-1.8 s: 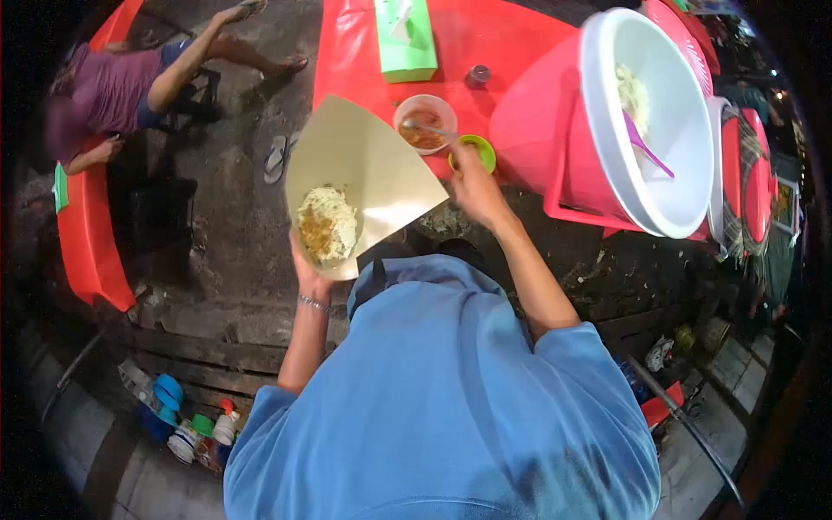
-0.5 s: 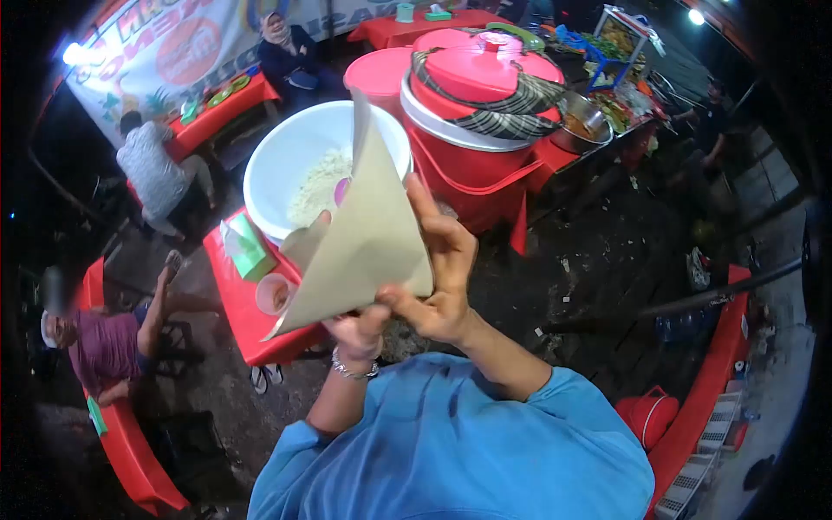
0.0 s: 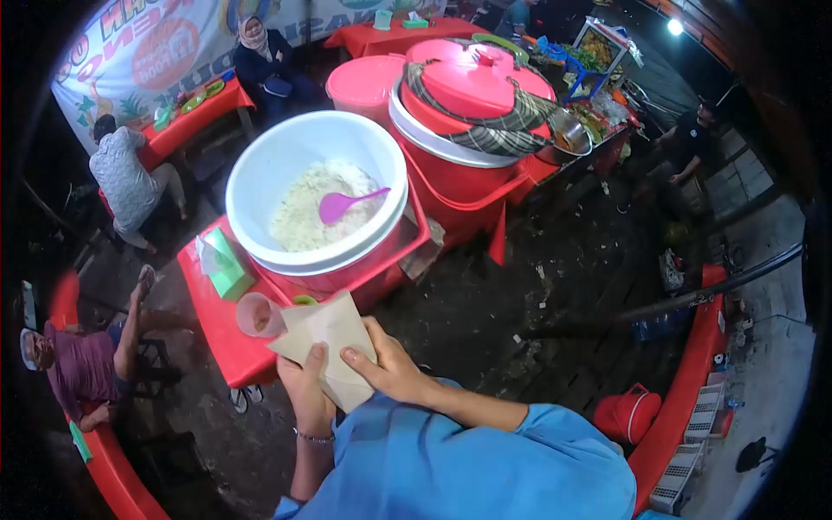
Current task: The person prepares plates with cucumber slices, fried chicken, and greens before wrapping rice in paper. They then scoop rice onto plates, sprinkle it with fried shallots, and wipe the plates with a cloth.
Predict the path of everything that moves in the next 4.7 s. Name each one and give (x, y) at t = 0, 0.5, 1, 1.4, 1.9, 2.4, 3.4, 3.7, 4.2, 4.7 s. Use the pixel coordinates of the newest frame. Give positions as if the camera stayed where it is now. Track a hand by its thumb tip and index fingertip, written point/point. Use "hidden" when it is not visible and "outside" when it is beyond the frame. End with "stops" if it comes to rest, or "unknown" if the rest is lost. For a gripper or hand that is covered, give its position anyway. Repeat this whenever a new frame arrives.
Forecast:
brown paper rice wrapper: (329, 346) (294, 412) (282, 428) (308, 405) (493, 359) (560, 268) (614, 143) (615, 135) (612, 131) (605, 119)
left hand: (319, 348)/(300, 321) (247, 397)/(254, 398) (267, 417)/(274, 416) (299, 398)/(291, 361) (516, 343)/(518, 328) (580, 246)/(571, 241) (620, 125)/(620, 128) (624, 119)/(620, 117) (618, 112)/(614, 112) (598, 93)/(594, 88)
right hand: (346, 353)/(346, 331) (298, 385)/(288, 390) (302, 316)/(301, 312) (310, 333)/(314, 331) (561, 294)/(564, 305) (593, 262)/(597, 259) (625, 131)/(627, 135) (622, 122)/(622, 127) (616, 120)/(614, 120) (615, 148)/(615, 152)

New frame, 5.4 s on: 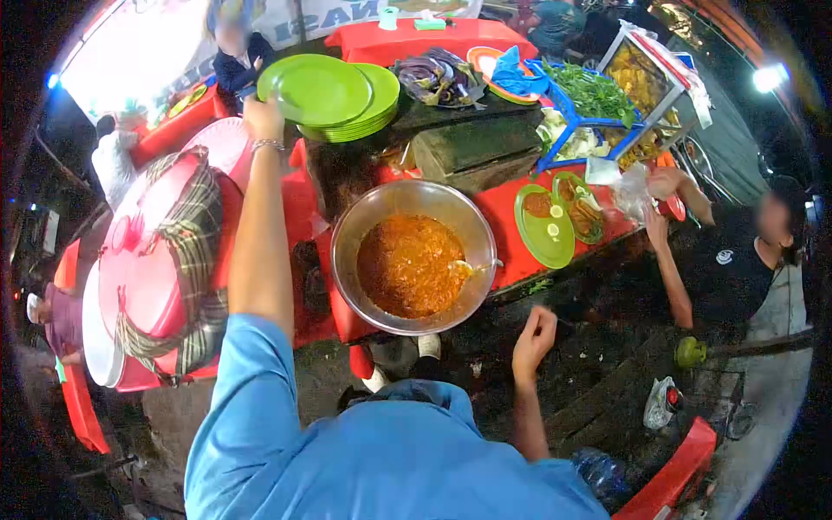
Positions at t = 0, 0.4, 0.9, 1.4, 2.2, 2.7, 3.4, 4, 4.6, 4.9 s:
green plastic plate: (315, 90) (326, 82) (336, 76) (390, 276) (334, 445) (531, 344) (522, 271) (519, 284) stops
green plastic plate: (370, 99) (370, 99) (370, 99) (370, 99) (370, 99) (370, 99) (308, 89) (478, 245) (481, 412) (505, 370)
blue cloth: (516, 73) (506, 66) (513, 62) (404, 206) (328, 442) (526, 406) (497, 346) (588, 347) (507, 365) (534, 346)
left hand: (278, 89)/(269, 99) (279, 92)/(272, 107) (263, 91)/(274, 89) (344, 278)/(365, 268) (258, 448)/(280, 429) (471, 357)/(461, 333) (278, 104)/(258, 109) (400, 237)/(403, 221) (442, 408)/(449, 406) (450, 355)/(451, 380)
right hand: (534, 313)/(536, 311) (503, 70)/(510, 66) (519, 46)/(524, 51) (392, 211)/(405, 192) (318, 480)/(312, 477) (531, 378)/(529, 367) (522, 306)/(506, 311) (619, 348)/(621, 332) (485, 381)/(497, 377) (530, 353)/(535, 349)

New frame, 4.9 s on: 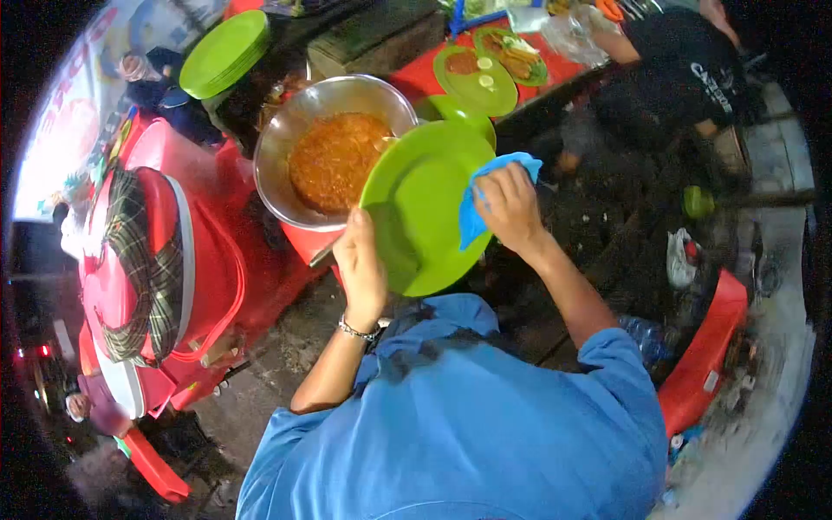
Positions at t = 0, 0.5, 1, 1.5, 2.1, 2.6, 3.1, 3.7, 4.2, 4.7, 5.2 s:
green plastic plate: (426, 208) (334, 325) (283, 387) (242, 459) (153, 453) (89, 381) (89, 364) (92, 363) (98, 376) stops
blue cloth: (491, 192) (221, 35) (222, 46) (222, 46) hidden hidden hidden hidden hidden hidden hidden
purple rice paddle: hidden hidden hidden hidden (156, 344) (150, 331) (154, 350) (159, 369) (101, 350) (112, 363) (158, 347)
left hand: (357, 212)/(378, 243) (300, 327)/(306, 330) (270, 428)/(274, 407) (246, 489)/(245, 473) (167, 476)/(167, 474) (98, 403)/(94, 396) (91, 383)/(88, 374) (88, 380)/(87, 369) (94, 393)/(92, 380) stops
right hand: (481, 196)/(481, 186) (215, 11)/outside (241, 241)/(232, 231) (116, 395)/(111, 389) (148, 350)/(150, 345) (148, 340)/(152, 336) (137, 343)/(137, 335) (151, 387)/(151, 375) (96, 378)/(97, 368) (111, 395)/(94, 382) (134, 366)/(138, 357)

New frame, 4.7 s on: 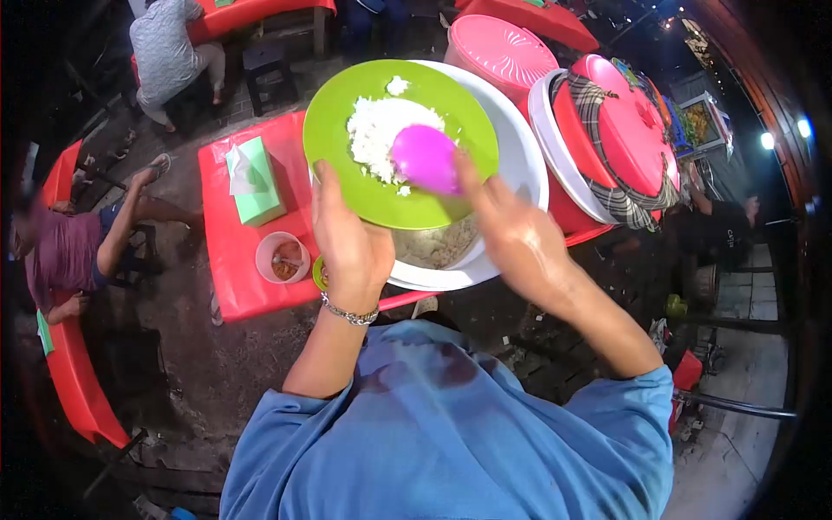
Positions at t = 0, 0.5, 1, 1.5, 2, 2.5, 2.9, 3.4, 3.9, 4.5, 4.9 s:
green plastic plate: (400, 143) (320, 131) (317, 132) (373, 133) (409, 148) (416, 153) (327, 166) (208, 355) (272, 329) (276, 324) (268, 326)
purple rice paddle: (430, 160) (442, 205) (449, 242) (413, 110) (472, 142) (494, 131) (489, 118) (430, 196) stops
left hand: (324, 162)/(347, 133) (265, 181)/(270, 147) (262, 185)/(266, 149) (303, 181)/(312, 145) (327, 165)/(353, 135) (339, 161)/(367, 132) (252, 219)/(257, 185) (190, 399)/(191, 379) (234, 332)/(249, 326) (238, 326)/(254, 320) (233, 331)/(249, 323)
right hand: (497, 211)/(470, 145) (474, 202)/(461, 195) (470, 227)/(454, 226) (471, 155)/(460, 107) (538, 185)/(510, 125) (557, 178)/(523, 125) (529, 156)/(509, 119) (354, 335)/(347, 329) (280, 261)/(286, 263) (288, 264)/(292, 262) (290, 261)/(290, 258)

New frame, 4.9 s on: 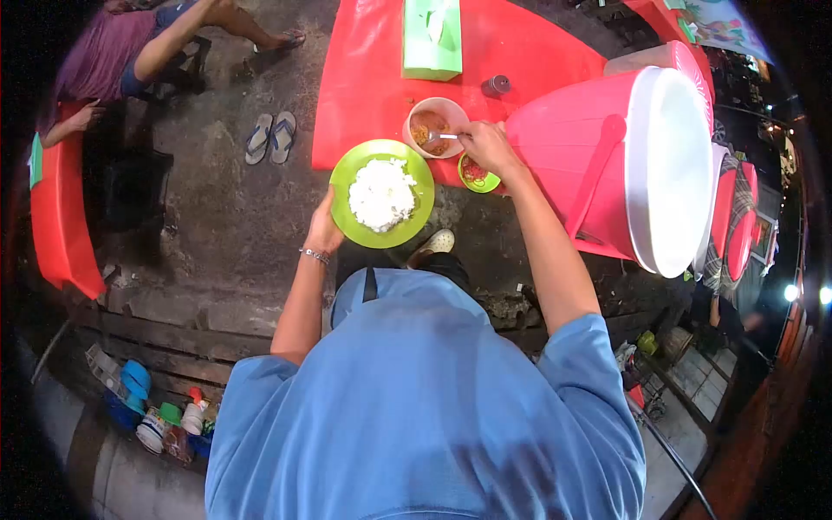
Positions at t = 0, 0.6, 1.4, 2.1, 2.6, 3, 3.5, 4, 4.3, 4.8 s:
green plastic plate: hidden hidden hidden hidden hidden (692, 276) (692, 276) (687, 328) (704, 323) (682, 102)
green plastic plate: (381, 194) (380, 192) (388, 192) (357, 148) (365, 141) stops
metal spoon: (439, 136) (443, 132) (425, 161) (469, 110) hidden hidden hidden hidden hidden hidden
left hand: (333, 185)/(356, 182) (328, 184)/(350, 179) (338, 180)/(362, 176) (315, 157)/(324, 149) (330, 176)/(328, 180) (469, 245)/(466, 243) (606, 296)/(601, 284) (654, 324)/(650, 309) (673, 348)/(689, 311) (644, 105)/(635, 68)
right hand: (462, 139)/(459, 135) (463, 145)/(462, 140) (455, 167)/(454, 160) (491, 112)/(487, 122) (487, 297)/(494, 288) (534, 298)/(535, 295) (682, 280)/(677, 276) (666, 337)/(667, 333) (674, 348)/(679, 339) (616, 175)/(620, 183)

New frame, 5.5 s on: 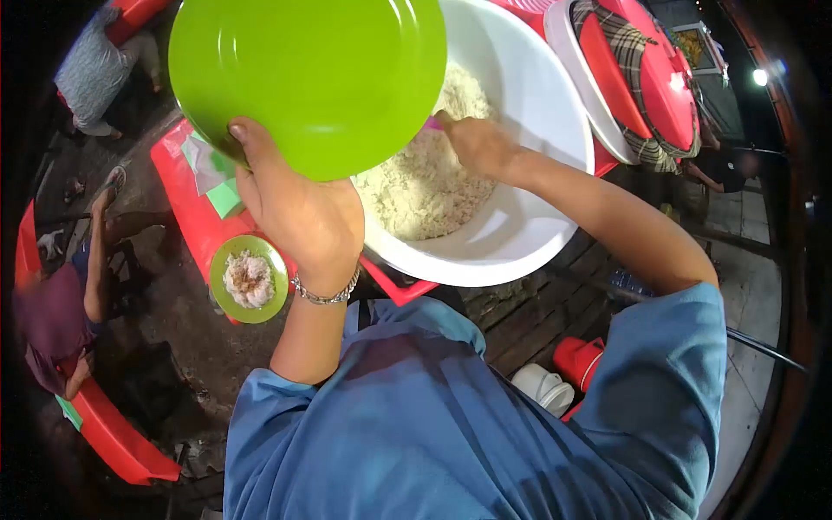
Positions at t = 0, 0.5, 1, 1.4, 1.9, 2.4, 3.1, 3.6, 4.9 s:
green plastic plate: (308, 68) (307, 85) (450, 158) (406, 125) (319, 123) (328, 104) (384, 120) (305, 121) (324, 97)
purple rice paddle: (433, 125) (423, 215) (497, 86) (557, 73) (415, 230) (527, 72) (422, 124) (550, 67) (540, 47)
left hand: (235, 135)/(256, 89) (238, 120)/(264, 83) (337, 178)/(362, 117) (276, 201)/(304, 137) (233, 203)/(239, 134) (244, 198)/(256, 135) (276, 180)/(303, 123) (213, 197)/(222, 124) (228, 193)/(245, 118)
right hand: (462, 139)/(442, 111) (469, 232)/(466, 227) (540, 172)/(525, 130) (583, 130)/(573, 97) (447, 232)/(432, 221) (570, 134)/(542, 124) (531, 172)/(482, 104) (538, 117)/(529, 77) (578, 105)/(566, 83)

